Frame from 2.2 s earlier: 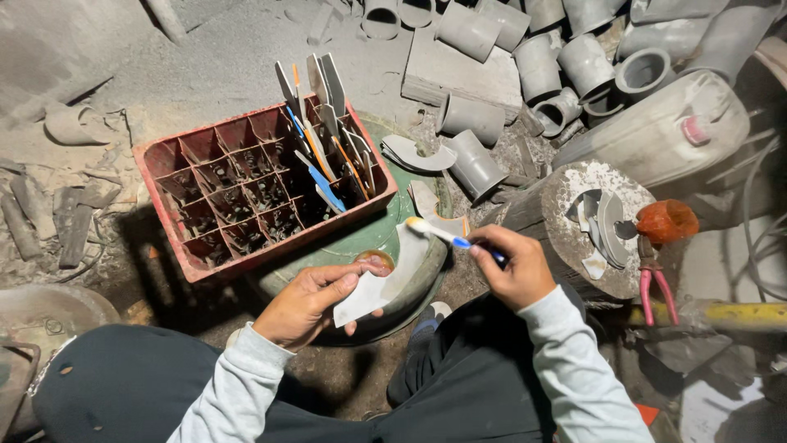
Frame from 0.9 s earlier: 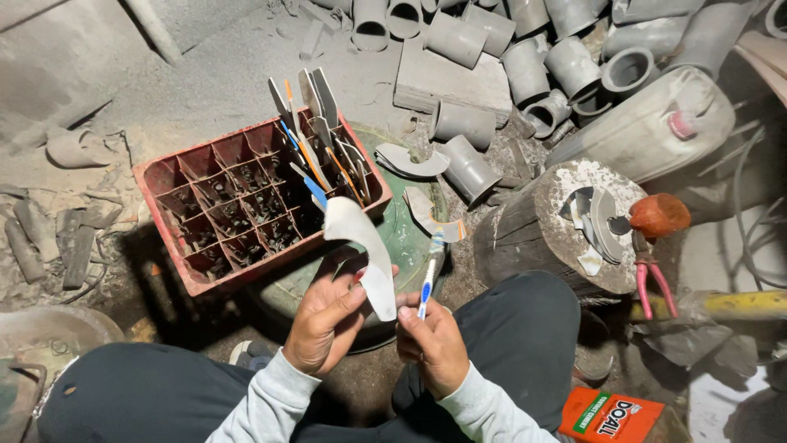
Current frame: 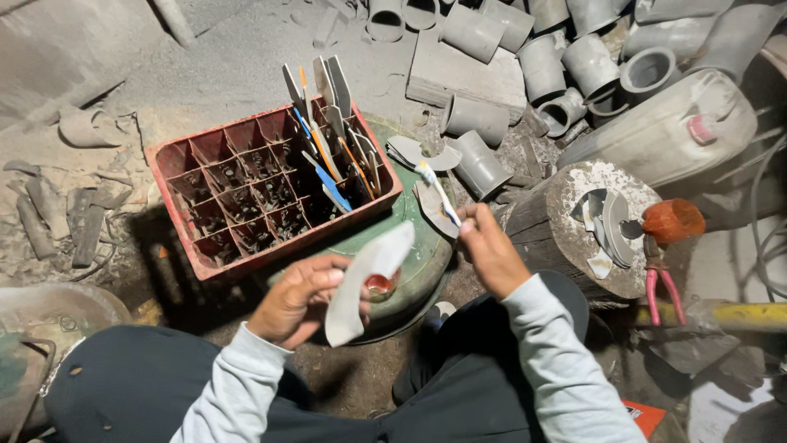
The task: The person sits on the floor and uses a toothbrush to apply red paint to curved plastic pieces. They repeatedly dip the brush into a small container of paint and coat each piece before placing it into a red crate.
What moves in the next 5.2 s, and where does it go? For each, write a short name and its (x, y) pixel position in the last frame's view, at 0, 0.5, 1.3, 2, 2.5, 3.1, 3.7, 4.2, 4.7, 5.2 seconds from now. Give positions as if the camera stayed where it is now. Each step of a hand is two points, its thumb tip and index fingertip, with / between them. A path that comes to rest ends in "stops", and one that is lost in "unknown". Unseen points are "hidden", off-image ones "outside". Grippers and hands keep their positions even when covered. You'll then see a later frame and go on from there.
blue and white toothbrush: (448, 207) (399, 272) (439, 304) (440, 241) (435, 243) (473, 239) (438, 267) (464, 269) (449, 267) (471, 255)
curved gray plastic piece: (360, 267) (345, 251) (342, 249) (364, 254) (371, 259) (373, 262) (375, 266) (371, 261) (374, 265) (373, 269)
left hand: (335, 277)/(361, 269) (328, 252)/(348, 249) (324, 247)/(347, 245) (348, 258)/(372, 248) (354, 265)/(378, 249) (350, 263)/(377, 253) (357, 266)/(384, 254) (352, 260)/(382, 252) (353, 263)/(382, 254) (355, 268)/(384, 267)
right hand: (464, 226)/(456, 223) (417, 278)/(408, 265) (453, 307)/(452, 293) (447, 262)/(445, 248) (450, 261)/(448, 246) (490, 257)/(486, 243) (463, 281)/(456, 266) (478, 277)/(471, 264) (482, 277)/(474, 261) (485, 266)/(479, 252)

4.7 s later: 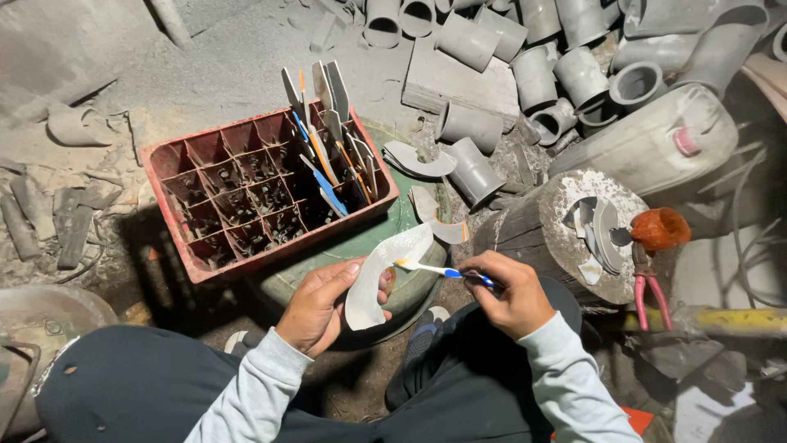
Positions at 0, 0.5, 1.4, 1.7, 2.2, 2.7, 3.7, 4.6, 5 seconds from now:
blue and white toothbrush: (448, 272) (470, 261) (452, 276) (446, 275) (460, 258) (481, 228) (379, 129) (335, 170) (472, 158)
curved gray plastic piece: (373, 268) (372, 273) (371, 259) (375, 266) (379, 275) (382, 271) (356, 189) (347, 195) (330, 202)
left hand: (352, 266)/(380, 257) (354, 271)/(382, 271) (350, 262)/(379, 251) (355, 269)/(384, 255) (359, 280)/(385, 274) (359, 286)/(379, 267) (296, 238)/(283, 197) (289, 231)/(277, 203) (389, 252)/(389, 239)
right hand: (480, 283)/(472, 267) (483, 272)/(478, 258) (477, 286)/(471, 272) (472, 289)/(467, 276) (484, 270)/(481, 255) (496, 245)/(494, 236) (359, 183)/(360, 154) (352, 195)/(339, 165) (451, 189)/(455, 162)

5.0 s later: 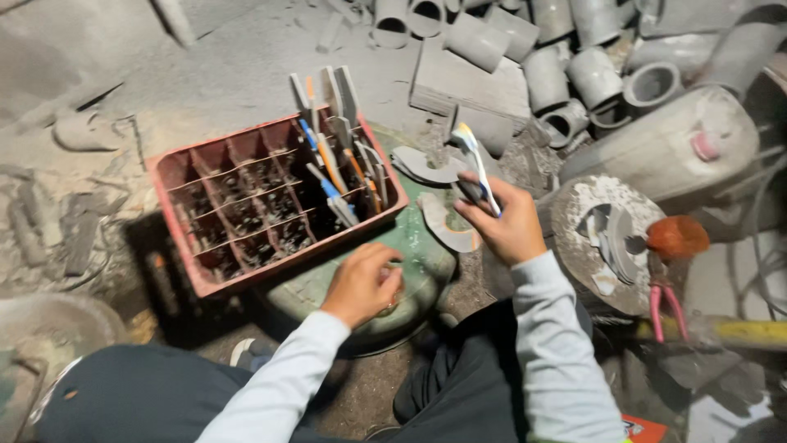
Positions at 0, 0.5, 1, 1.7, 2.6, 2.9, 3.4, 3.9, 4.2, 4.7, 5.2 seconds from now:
blue and white toothbrush: (483, 178) (540, 208) (524, 218) (403, 302) (425, 321) (430, 334) (425, 289) (420, 285) (438, 274) (433, 279) (414, 282)
curved gray plastic piece: (439, 226) (442, 235) (425, 257) (353, 288) (350, 279) (351, 277) (363, 285) (376, 290) (373, 286) (358, 280) (360, 280)
left hand: (397, 272)/(397, 259) (437, 231)/(438, 229) (413, 281)/(410, 259) (346, 298)/(354, 281) (345, 292)/(355, 274) (344, 290)/(355, 272) (348, 289)/(375, 294) (363, 300)/(387, 299) (356, 301)/(381, 298) (339, 288)/(368, 291) (343, 290)/(370, 289)
right hand: (461, 210)/(465, 182) (510, 222)/(512, 211) (525, 238)/(522, 228) (413, 319)/(414, 301) (436, 331)/(441, 319) (440, 350)/(445, 332) (437, 298)/(436, 287) (431, 301)/(431, 288) (446, 292)/(448, 279) (444, 293)/(444, 280) (428, 299)/(428, 286)

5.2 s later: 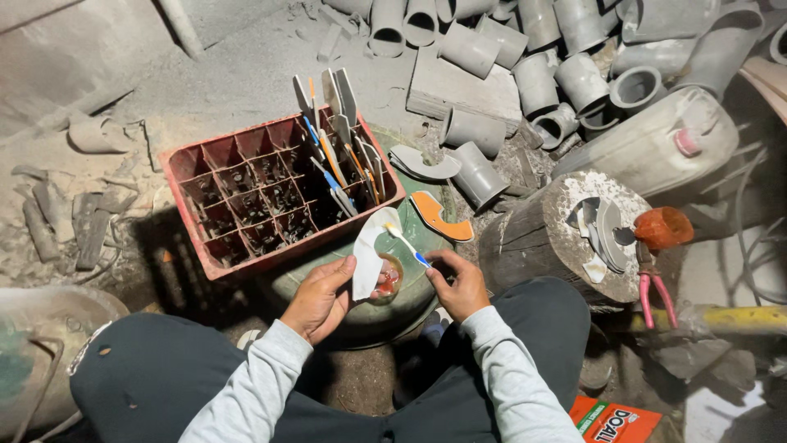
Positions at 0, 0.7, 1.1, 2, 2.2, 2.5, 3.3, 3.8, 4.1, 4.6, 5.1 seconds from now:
blue and white toothbrush: (417, 255) (400, 274) (396, 272) (423, 249) (395, 277) (400, 268) (439, 240) (437, 245) (454, 241) (415, 254) (423, 265)
curved gray plastic piece: (366, 247) (365, 250) (368, 250) (367, 249) (366, 248) (371, 253) (362, 239) (372, 251) (354, 239) (350, 241) (401, 291)
left hand: (351, 258)/(376, 259) (347, 254)/(372, 261) (346, 254)/(370, 260) (344, 255)/(369, 262) (343, 255)/(365, 261) (353, 257)/(374, 269) (341, 253)/(367, 264) (352, 258)/(378, 267) (357, 264)/(369, 240) (373, 276)/(368, 229) (370, 318)/(377, 300)
right hand: (431, 271)/(430, 258) (417, 282)/(415, 269) (415, 281)/(411, 269) (433, 264)/(433, 253) (411, 287)/(406, 274) (420, 277)/(418, 263) (448, 257)/(449, 246) (447, 262)/(448, 252) (442, 262)/(431, 256) (392, 286)/(398, 264) (434, 295)/(441, 275)

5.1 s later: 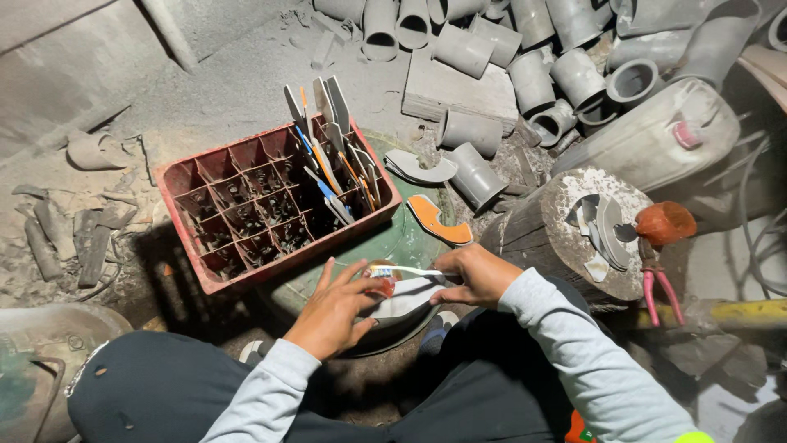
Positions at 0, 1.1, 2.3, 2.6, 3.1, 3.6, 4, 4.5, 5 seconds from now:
blue and white toothbrush: (421, 272) (421, 291) (406, 290) (405, 289) (405, 277) (445, 257) (413, 284) (410, 284) (459, 241)
curved gray plastic piece: (400, 299) (353, 269) (362, 273) (367, 273) (369, 270) (367, 264) (365, 266) (373, 277) (368, 274)
left hand: (370, 327)/(377, 308) (337, 297)/(337, 271) (347, 303)/(349, 280) (347, 299)/(348, 285) (346, 297)/(347, 289) (352, 297)/(352, 275) (353, 300)/(352, 280) (358, 290)/(385, 291) (353, 293)/(379, 293)
right hand: (433, 302)/(440, 281) (434, 300)/(433, 286) (435, 290)/(429, 275) (432, 291)/(426, 276) (423, 287)/(419, 273) (453, 269)/(451, 259) (430, 292)/(427, 281) (433, 287)/(428, 275) (467, 258)/(464, 249)

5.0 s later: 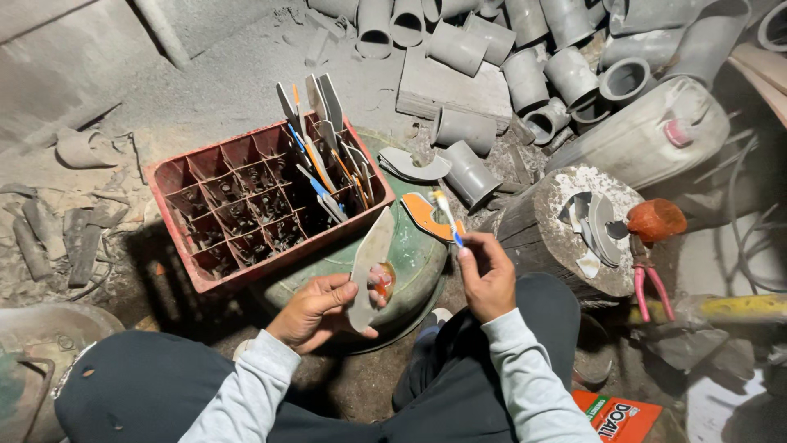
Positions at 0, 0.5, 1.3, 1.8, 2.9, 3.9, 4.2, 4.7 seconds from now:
blue and white toothbrush: (455, 234) (577, 215) (635, 276) (642, 285) (621, 289) (544, 228) (476, 203) (440, 228)
curved gray plastic piece: (364, 266) (420, 269) (532, 275) (437, 302) (532, 288) (358, 282) (339, 268) (385, 263)
left hand: (350, 285)/(375, 286) (414, 298)/(413, 273) (495, 286)/(498, 284) (406, 306)/(407, 306) (498, 304)/(501, 290) (332, 305)/(362, 314) (313, 286)/(354, 288) (383, 305)/(378, 276)
right hand: (463, 251)/(460, 242) (568, 232)/(565, 229) (618, 287)/(617, 284) (622, 293)/(622, 286) (601, 300)/(601, 290) (524, 249)/(525, 239) (457, 219)/(458, 211) (428, 258)/(421, 233)

